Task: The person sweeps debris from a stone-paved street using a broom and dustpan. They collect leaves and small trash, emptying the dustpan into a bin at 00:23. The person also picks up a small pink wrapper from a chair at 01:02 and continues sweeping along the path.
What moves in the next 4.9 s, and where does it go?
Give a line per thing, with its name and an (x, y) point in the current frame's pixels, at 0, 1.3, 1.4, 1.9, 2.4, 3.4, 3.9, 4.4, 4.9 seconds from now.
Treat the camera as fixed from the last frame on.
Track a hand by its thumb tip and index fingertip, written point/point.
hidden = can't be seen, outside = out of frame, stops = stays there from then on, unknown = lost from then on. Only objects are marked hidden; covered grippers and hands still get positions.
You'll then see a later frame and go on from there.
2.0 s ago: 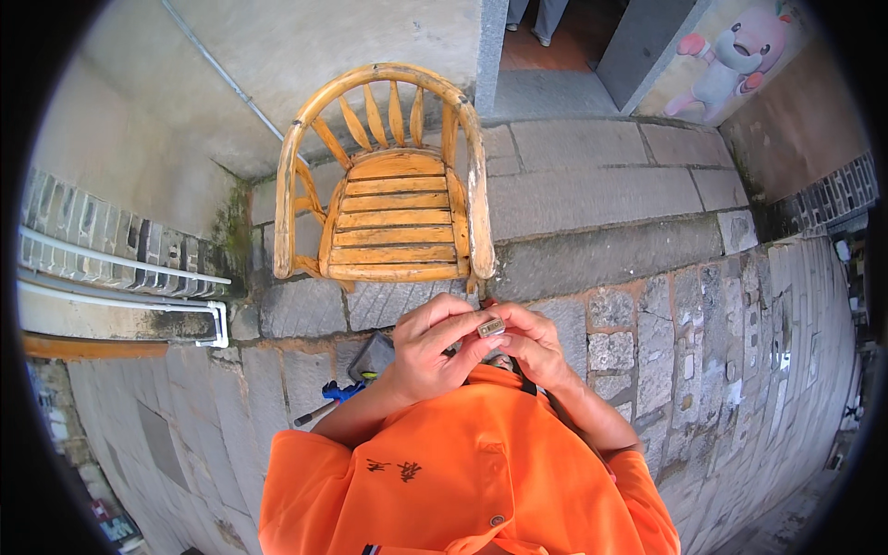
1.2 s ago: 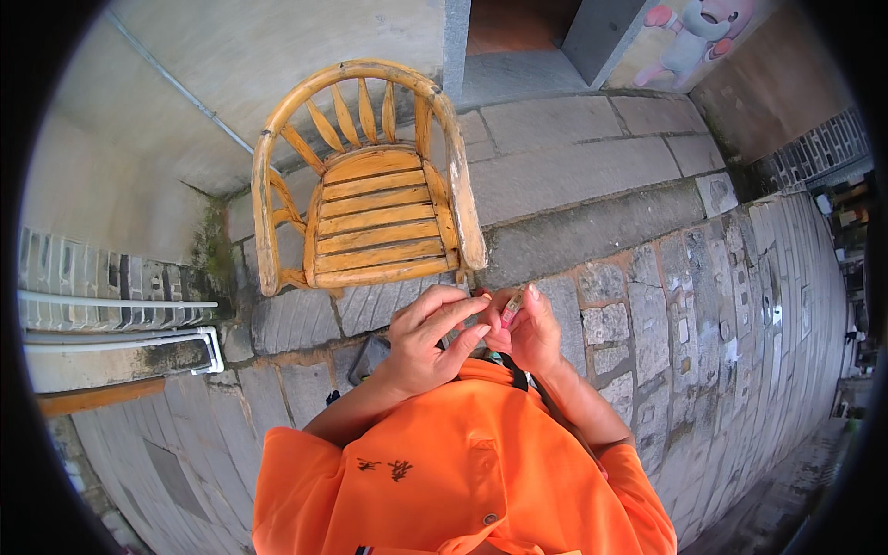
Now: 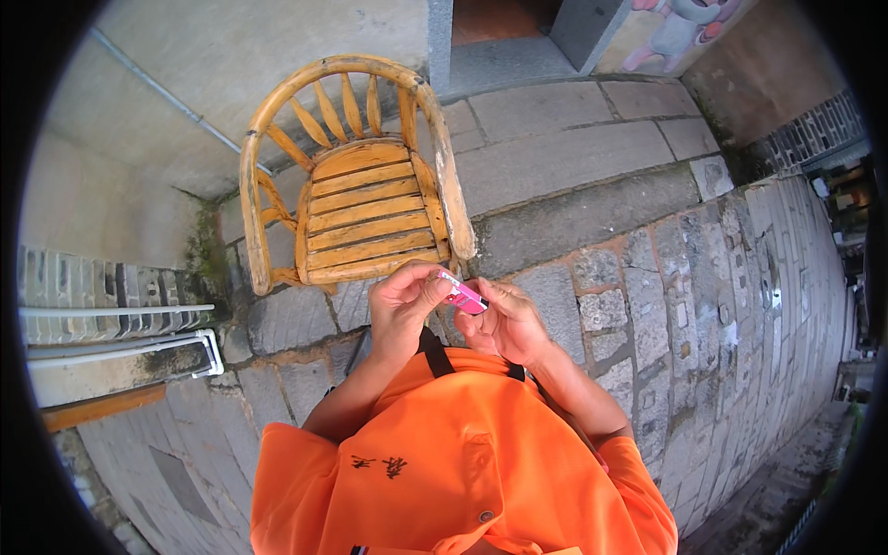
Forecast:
pink lighter: (462, 294) (477, 309) (492, 304) (497, 310) (495, 309) (493, 304) (492, 306) (486, 316) (489, 309)
left hand: (443, 281)/(447, 270) (477, 320)/(472, 310) (478, 321)/(473, 311) (397, 272)/(438, 230) (415, 276)/(452, 242) unknown
right hand: (489, 282)/(459, 296) (477, 318)/(462, 304) (489, 313)/(471, 300) (507, 289)/(480, 309) (503, 285)/(481, 296) (504, 279)/(490, 283) (501, 282)/(489, 285) stops

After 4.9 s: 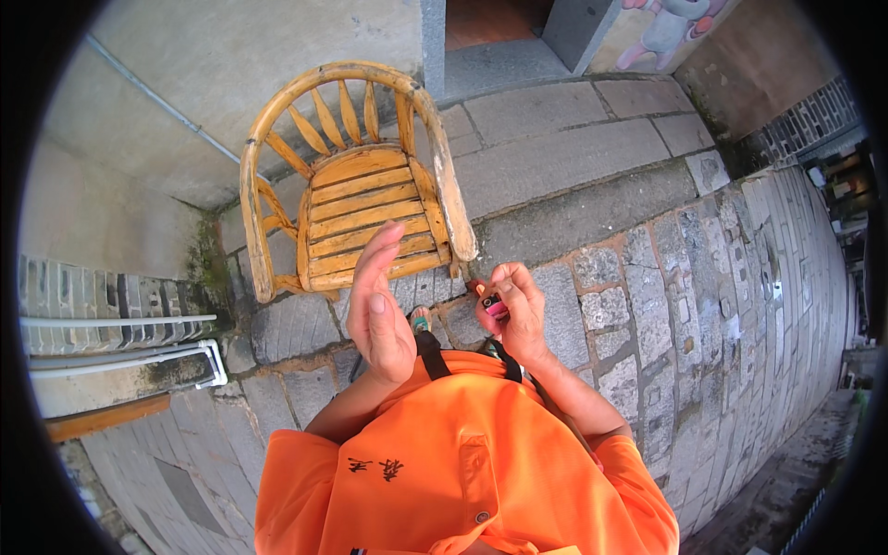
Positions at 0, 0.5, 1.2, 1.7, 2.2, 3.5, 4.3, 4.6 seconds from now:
pink lighter: (494, 305) (497, 308) (498, 312) (493, 311) (487, 311) (486, 273) (455, 266) (459, 272)
left hand: (382, 292)/(398, 246) (402, 316)/(441, 257) (425, 298)/(482, 259) (459, 352)/(551, 320) (447, 302)/(529, 276) (454, 265)/(469, 252) (432, 258)/(466, 262) (431, 264)/(459, 253)
right hand: (503, 281)/(494, 285) (508, 283)/(493, 289) (506, 283)/(495, 287) (504, 315)/(484, 304) (507, 281)/(487, 288) (496, 271)/(480, 231) (490, 273)/(460, 284) (473, 294)/(464, 285)

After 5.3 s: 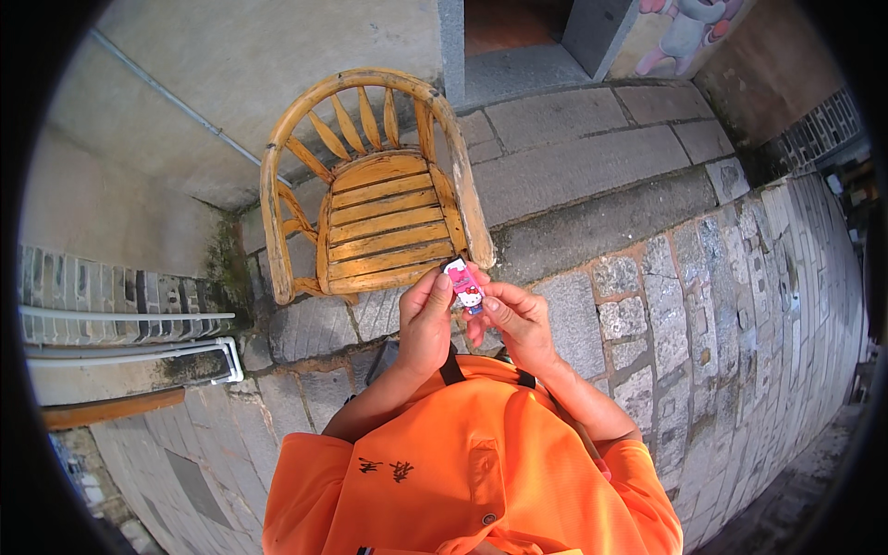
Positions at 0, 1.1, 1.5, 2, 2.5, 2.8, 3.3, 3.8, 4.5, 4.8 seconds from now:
pink lighter: (465, 286) (466, 288) (434, 277) (385, 379) hidden hidden hidden hidden hidden hidden
orange broom with wooden handle: hidden hidden (516, 350) (552, 353) (554, 358) (571, 371) (588, 442) (583, 439) (634, 399) (675, 330)
gray dustpan with blue-wrapped handle: (380, 364) (380, 364) (380, 364) (380, 364) (380, 364) (380, 364) (385, 406) (421, 407) (634, 269) (636, 196)
left hand: (442, 275)/(474, 271) (459, 288)/(466, 276) (438, 267)/(449, 263) (395, 369)/(399, 375) (371, 438)/(373, 442) (340, 432)/(340, 433) (343, 412)/(346, 408) (399, 383)/(408, 382) (588, 259)/(604, 263) (602, 184)/(616, 184)
right hand: (490, 301)/(473, 299) (487, 304)/(471, 293) (494, 292)/(486, 289) (552, 353)/(547, 335) (561, 361)/(561, 359) (576, 374)/(575, 369) (584, 449)/(587, 448) (589, 444)/(586, 443) (644, 390)/(645, 390) (685, 332)/(684, 329)

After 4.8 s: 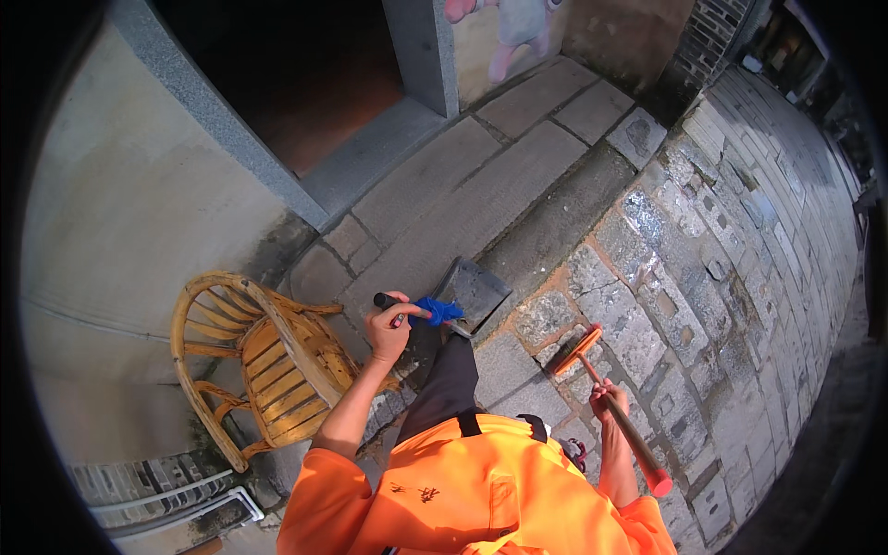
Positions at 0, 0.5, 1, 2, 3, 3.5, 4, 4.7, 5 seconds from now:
orange broom with wooden handle: (599, 383) (592, 244) (590, 139) (547, 86) (550, 76) (565, 61) (549, 65) (564, 53) (561, 47)
gray dustpan with blue-wrapped handle: (451, 307) (414, 215) (453, 123) (483, 76) (482, 90) (481, 91) (478, 91) (483, 90) (493, 83)
left hand: (404, 316)/(415, 312) (394, 199)/(404, 190) (427, 103)/(435, 97) (475, 69)/(479, 66) (473, 86)/(475, 84) (473, 88)/(475, 87) (471, 87)/(474, 84) (473, 71)/(478, 69) (484, 61)/(490, 59)
right hand: (607, 387)/(608, 381) (603, 258)/(606, 247) (598, 160)/(602, 163) (578, 97)/(574, 91) (596, 75)/(584, 72) (593, 58)/(589, 63) (592, 52)/(586, 62) (575, 57)/(573, 64) (578, 47)/(574, 55)

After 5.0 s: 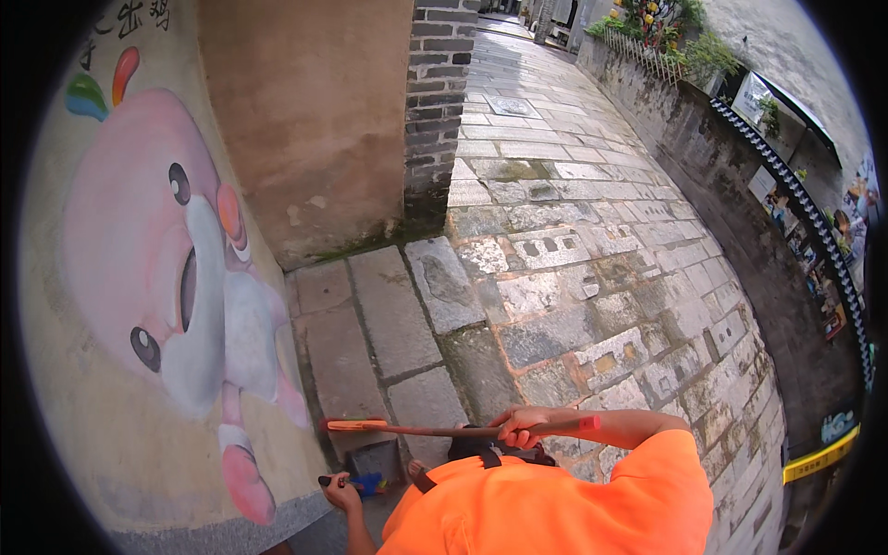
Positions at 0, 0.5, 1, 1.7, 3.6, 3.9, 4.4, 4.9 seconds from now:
orange broom with wooden handle: (447, 432) (462, 353) (503, 291) (464, 244) (567, 197) (560, 147) (514, 97) (485, 96)
gray dustpan with blue-wrapped handle: (370, 479) (374, 411) (385, 341) (388, 274) (495, 136) (480, 120) (454, 102) (431, 86)
left hand: (343, 483)/(345, 476) (346, 429)/(351, 421) (343, 345)/(350, 339) (361, 271)/(367, 266) (482, 132)/(486, 131) (467, 116)/(469, 114) (446, 101)/(448, 99) (422, 85)/(423, 83)
right hand: (501, 438)/(483, 432) (511, 385)/(502, 372) (524, 320)/(520, 311) (490, 263)/(486, 265) (568, 197)/(566, 194) (558, 148)/(559, 147) (522, 98)/(517, 99) (485, 96)/(483, 96)

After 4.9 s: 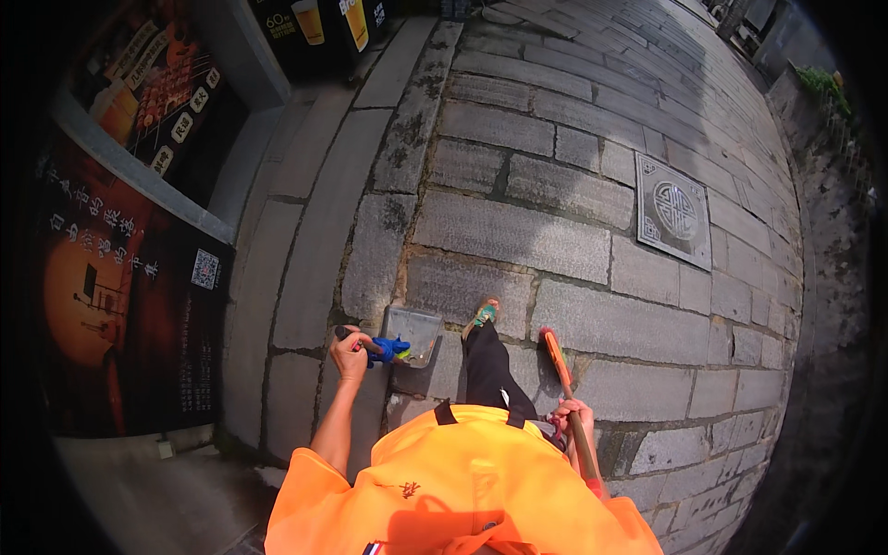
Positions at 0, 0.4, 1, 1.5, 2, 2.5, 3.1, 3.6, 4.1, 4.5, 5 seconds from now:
orange broom with wooden handle: (572, 405) (585, 261) (523, 123) (540, 106) (599, 79) (620, 67) (622, 42) (603, 13) outside outside outside
gray dustpan with blue-wrapped handle: (397, 345) (420, 206) (445, 141) (457, 131) (497, 78) (532, 30) (542, 4) outside outside outside outside
left hand: (361, 343)/(366, 338) (393, 217)/(400, 208) (425, 154)/(429, 146) (438, 141)/(444, 134) (479, 77)/(485, 72) (514, 28)/(520, 25) outside outside outside outside outside
right hand: (575, 395)/(568, 397) (590, 253)/(580, 254) (554, 147)/(551, 142) (603, 114)/(592, 118) (616, 95)/(616, 100) (626, 71)/(626, 72) (625, 42)/(626, 41) (612, 14)/(607, 12) outside outside outside

